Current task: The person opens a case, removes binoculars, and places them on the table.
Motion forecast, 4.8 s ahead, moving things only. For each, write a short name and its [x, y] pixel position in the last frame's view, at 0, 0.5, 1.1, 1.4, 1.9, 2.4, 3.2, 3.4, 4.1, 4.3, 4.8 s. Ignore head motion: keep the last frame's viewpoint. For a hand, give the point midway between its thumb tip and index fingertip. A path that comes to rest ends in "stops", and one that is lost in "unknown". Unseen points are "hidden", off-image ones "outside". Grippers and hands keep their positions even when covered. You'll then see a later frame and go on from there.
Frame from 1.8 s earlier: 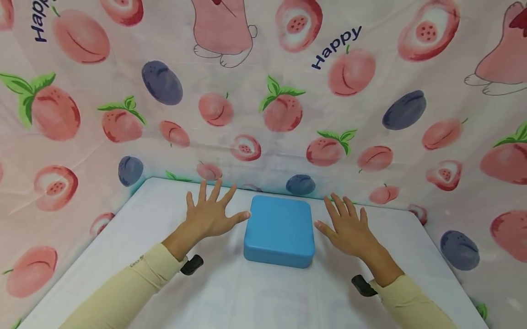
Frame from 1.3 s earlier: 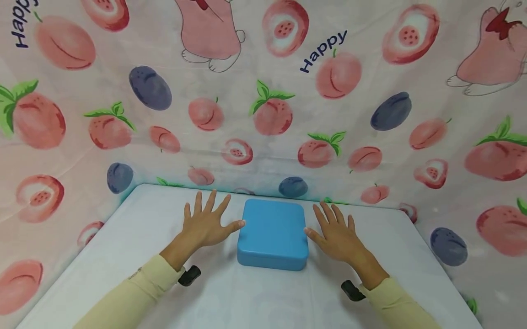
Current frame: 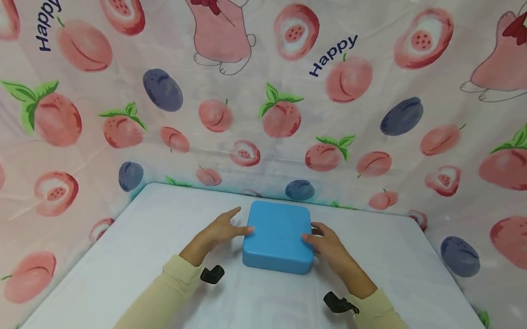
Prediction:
blue square lid: [278, 231] [278, 231] [278, 230] [278, 229] [278, 228] [277, 222] [257, 220] [248, 220] [228, 222] [224, 222] [210, 221]
left hand: [248, 217] [251, 221] [253, 221] [253, 220] [255, 218] [252, 215] [231, 207] [223, 206] [202, 209] [198, 209] [184, 209]
right hand: [308, 228] [308, 229] [308, 229] [307, 229] [308, 227] [307, 217] [292, 213] [284, 212] [263, 212] [260, 213] [247, 211]

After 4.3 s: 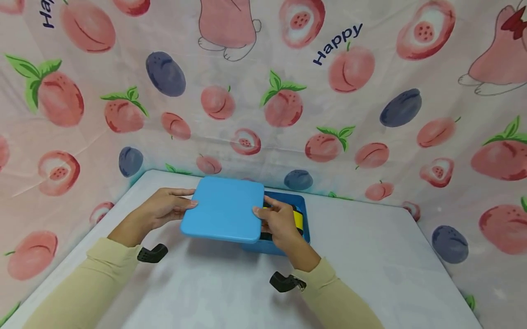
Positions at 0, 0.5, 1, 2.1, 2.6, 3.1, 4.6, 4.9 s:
blue square lid: [225, 208] [212, 207] [200, 208] [191, 211] [191, 211] [187, 211] [189, 215] [189, 216]
left hand: [199, 196] [185, 195] [173, 196] [165, 200] [166, 200] [162, 200] [164, 203] [165, 204]
right hand: [260, 201] [248, 199] [238, 200] [228, 202] [227, 203] [224, 205] [224, 210] [224, 212]

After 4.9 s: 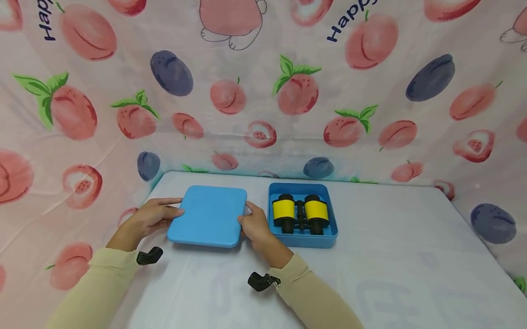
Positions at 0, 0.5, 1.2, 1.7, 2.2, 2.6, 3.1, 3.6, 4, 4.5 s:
blue square lid: [209, 216] [208, 217] [206, 222] [205, 225] stops
left hand: [185, 205] [186, 208] [185, 213] [182, 216] [185, 208] [219, 201] [263, 204] [272, 205] stops
right hand: [244, 209] [245, 211] [242, 214] [240, 217] [243, 206] [265, 198] [294, 196] [302, 198] [294, 214] [293, 216]

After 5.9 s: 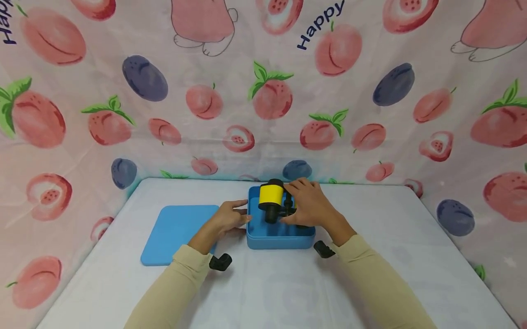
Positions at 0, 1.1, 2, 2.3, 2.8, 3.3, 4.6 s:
yellow and black binoculars: [287, 202] [318, 203] [345, 204] [347, 205] [350, 207] [350, 207] [349, 212]
right hand: [282, 202] [314, 203] [340, 205] [342, 206] [345, 208] [346, 208] [345, 214]

